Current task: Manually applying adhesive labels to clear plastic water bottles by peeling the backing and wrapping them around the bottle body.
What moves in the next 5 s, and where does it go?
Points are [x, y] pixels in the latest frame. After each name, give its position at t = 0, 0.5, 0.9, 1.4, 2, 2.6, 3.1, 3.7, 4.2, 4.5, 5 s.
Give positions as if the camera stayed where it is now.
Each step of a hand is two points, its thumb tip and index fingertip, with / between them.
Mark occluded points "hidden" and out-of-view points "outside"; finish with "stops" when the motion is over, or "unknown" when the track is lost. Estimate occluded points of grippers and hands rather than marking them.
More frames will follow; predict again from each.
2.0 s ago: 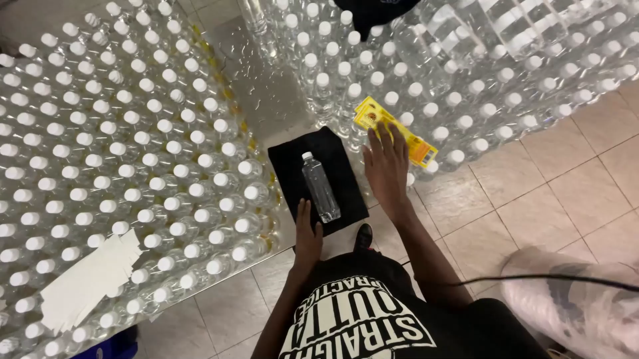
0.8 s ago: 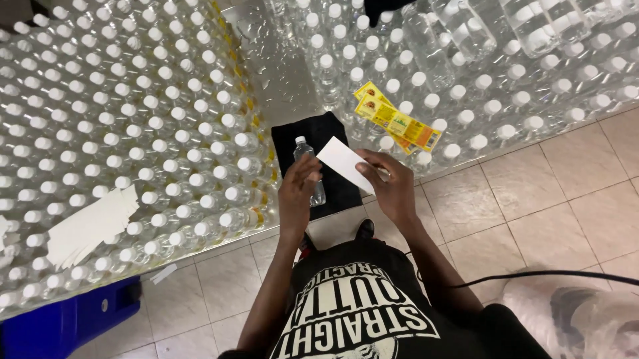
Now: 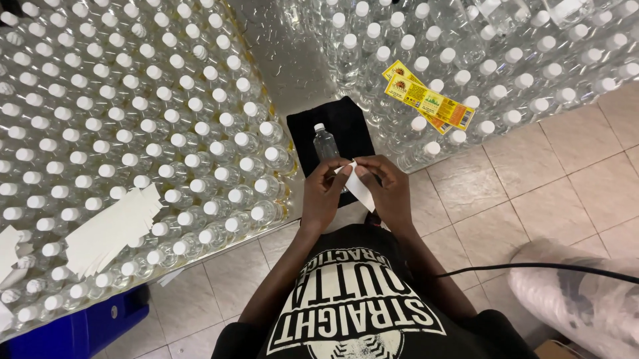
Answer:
yellow adhesive label: [358, 185] [382, 180] [381, 171] [343, 155] [360, 160] [369, 150] [352, 147] [342, 157] [350, 153] [364, 144] [351, 151]
white backing paper strip: hidden hidden hidden hidden hidden hidden [324, 154] [321, 151] [159, 191] [115, 231] [116, 229]
left hand: [347, 168]/[348, 162] [375, 158]/[377, 152] [375, 152]/[379, 146] [317, 139]/[308, 126] [332, 156]/[326, 143] [350, 161]/[357, 145] [305, 155]/[311, 147] [315, 162]/[309, 143] [116, 208]/[115, 215] [88, 256]/[64, 267] [324, 181]/[309, 160]
right hand: [356, 166]/[355, 159] [381, 154]/[381, 149] [387, 146]/[381, 146] [378, 164]/[376, 161] [381, 146]/[376, 142] [357, 162]/[353, 159] [374, 153]/[371, 148] [358, 161]/[354, 158] [387, 147]/[382, 143] [389, 147]/[386, 142] [369, 151]/[364, 150]

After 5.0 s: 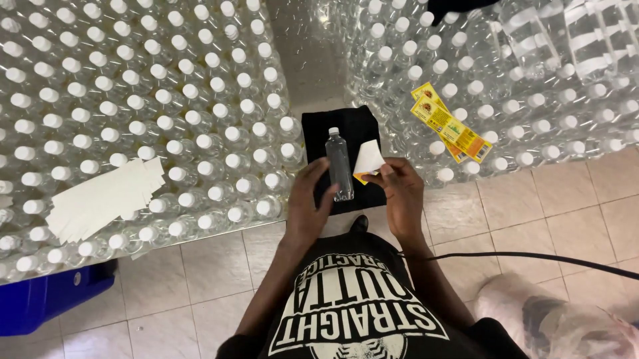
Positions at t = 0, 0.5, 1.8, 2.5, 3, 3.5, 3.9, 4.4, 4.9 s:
clear plastic water bottle with white cap: [338, 165] [338, 165] [338, 165] [338, 165] [339, 163] [349, 156] [339, 173] [333, 167] [346, 169]
yellow adhesive label: [368, 162] [359, 160] [340, 181] [339, 183] [340, 181] [350, 179] [371, 188] [366, 176] [367, 198]
left hand: [336, 185]/[326, 162] [350, 169]/[343, 161] [327, 182]/[320, 185] [327, 184]/[319, 186] [333, 182]/[325, 184] [338, 184]/[330, 182] [350, 171]/[322, 138] [356, 157]/[330, 147] [370, 167]/[345, 147]
right hand: [387, 164]/[381, 163] [356, 180]/[351, 172] [352, 178]/[355, 176] [352, 181]/[356, 177] [349, 184]/[354, 178] [357, 181]/[366, 164] [367, 206]/[373, 164] [350, 198]/[369, 165] [369, 194]/[370, 157]

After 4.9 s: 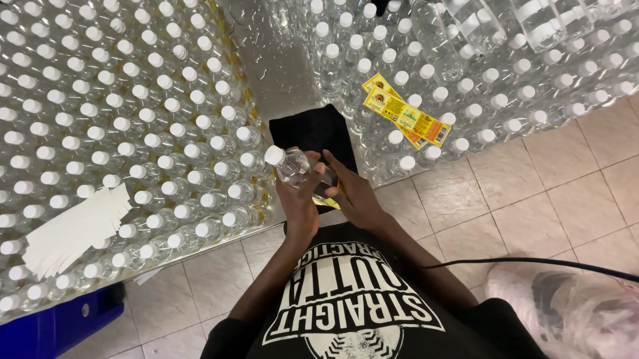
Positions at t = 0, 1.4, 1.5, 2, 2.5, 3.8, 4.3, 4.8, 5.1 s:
clear plastic water bottle with white cap: [302, 171] [379, 184] [373, 194] [352, 190] [298, 184] [271, 186] stops
yellow adhesive label: [327, 195] [343, 177] [342, 186] [323, 192] [285, 194] hidden hidden hidden hidden
left hand: [323, 165]/[298, 149] [355, 182]/[342, 161] [353, 186]/[340, 166] [345, 201]/[327, 175] [330, 225]/[314, 198] [345, 199]/[326, 173] [346, 200]/[325, 172] [343, 202]/[324, 174] [321, 205]/[309, 183]
right hand: [329, 192]/[329, 154] [344, 199]/[373, 162] [345, 210]/[358, 163] [337, 212]/[346, 177] [290, 200]/[308, 166] unknown

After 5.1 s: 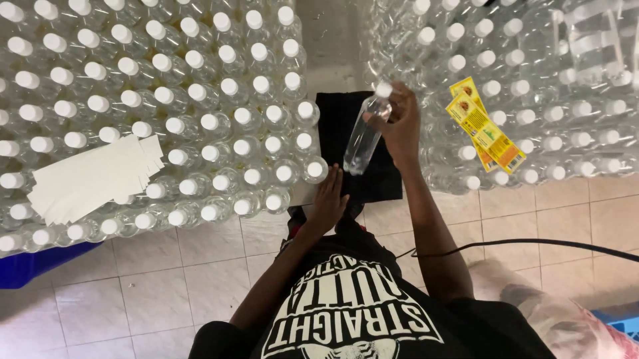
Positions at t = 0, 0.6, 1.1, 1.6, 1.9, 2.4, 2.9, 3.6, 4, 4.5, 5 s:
clear plastic water bottle with white cap: [366, 132] [362, 166] [373, 172] stops
yellow adhesive label: [486, 133] [486, 133] [493, 136] [449, 181] [442, 190] [430, 210] [423, 188] [418, 197] [434, 183] [423, 196] [412, 170]
left hand: [349, 194]/[342, 169] [342, 191]/[345, 170] [363, 194]/[365, 170] [409, 170]/[412, 144] [413, 173]/[413, 158] [413, 176]/[414, 169] [392, 165]/[393, 159] [408, 186]/[403, 159] [399, 195]/[404, 175] [397, 192]/[407, 181] [306, 159]/[314, 161]
right hand: [362, 113]/[393, 82] [352, 139]/[366, 117] [455, 127]/[460, 119] [455, 164]/[459, 155] [439, 179]/[447, 165] [425, 182]/[426, 174] [442, 176]/[438, 171] [433, 188]/[425, 180] [433, 190]/[427, 182] [413, 199]/[409, 194] [445, 180]/[439, 178]

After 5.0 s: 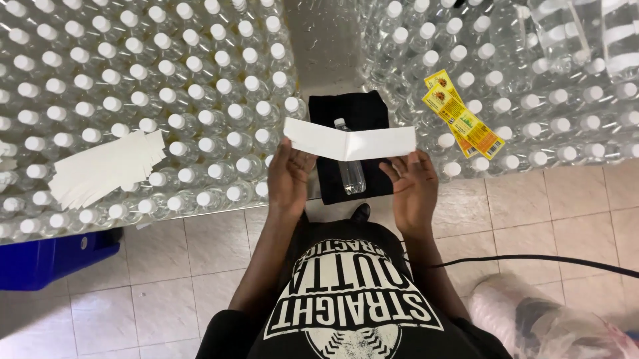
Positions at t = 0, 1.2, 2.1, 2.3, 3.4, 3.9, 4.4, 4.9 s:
clear plastic water bottle with white cap: [349, 163] [349, 163] [349, 163] [349, 163] [349, 163] [349, 163] [351, 154] [365, 151]
yellow adhesive label: [380, 144] [391, 146] [353, 149] [358, 159] [350, 174] [351, 174] [351, 176] [366, 177]
white backing paper strip: [316, 139] [107, 166] stops
left hand: [285, 140]/[292, 142] [300, 176]/[295, 158] [342, 153]/[338, 146] [348, 160]/[342, 155] [341, 175]/[336, 178] [341, 175]/[335, 179] [343, 176]/[337, 180] [348, 179]/[335, 172]
right hand: [415, 156]/[410, 154] [415, 151]/[409, 147] [366, 185]/[359, 182] [379, 165]/[379, 163] [366, 170]/[368, 170] [365, 171]/[368, 169] [362, 170]/[367, 170] [369, 177]/[388, 163]

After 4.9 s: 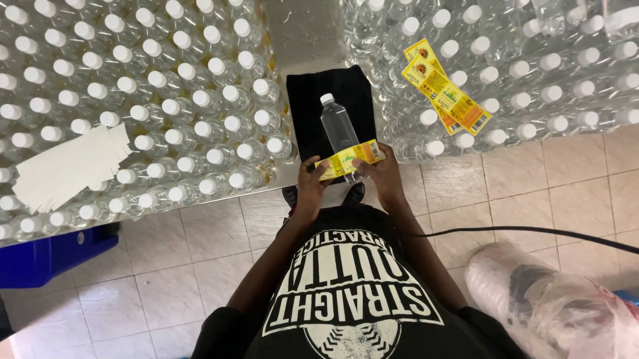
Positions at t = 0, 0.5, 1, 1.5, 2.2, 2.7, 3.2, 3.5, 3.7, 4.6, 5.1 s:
clear plastic water bottle with white cap: [340, 136] [339, 136] [351, 143] [379, 145] [410, 169] [376, 199] [359, 193] [315, 184] [282, 182] [255, 169] [255, 169]
yellow adhesive label: [348, 160] [373, 148] [364, 173] [368, 156] [374, 129] [357, 157] [345, 175] [310, 185] hidden hidden hidden
left hand: [330, 163]/[318, 156] [342, 117]/[324, 108] [376, 139]/[351, 116] [403, 163]/[386, 119] [375, 159]/[370, 131] [372, 170]/[373, 152] [354, 189]/[338, 154] [321, 211]/[316, 204] [300, 199]/[306, 198] [308, 196]/[311, 184] [339, 209]/[345, 191]
right hand: [350, 161]/[371, 144] [372, 167]/[398, 143] [363, 168]/[381, 132] [366, 174]/[393, 142] [376, 170]/[415, 145] [364, 210]/[382, 185] [359, 202]/[374, 170] [321, 202]/[333, 169] [287, 194]/[297, 167] [302, 23]/outside unknown

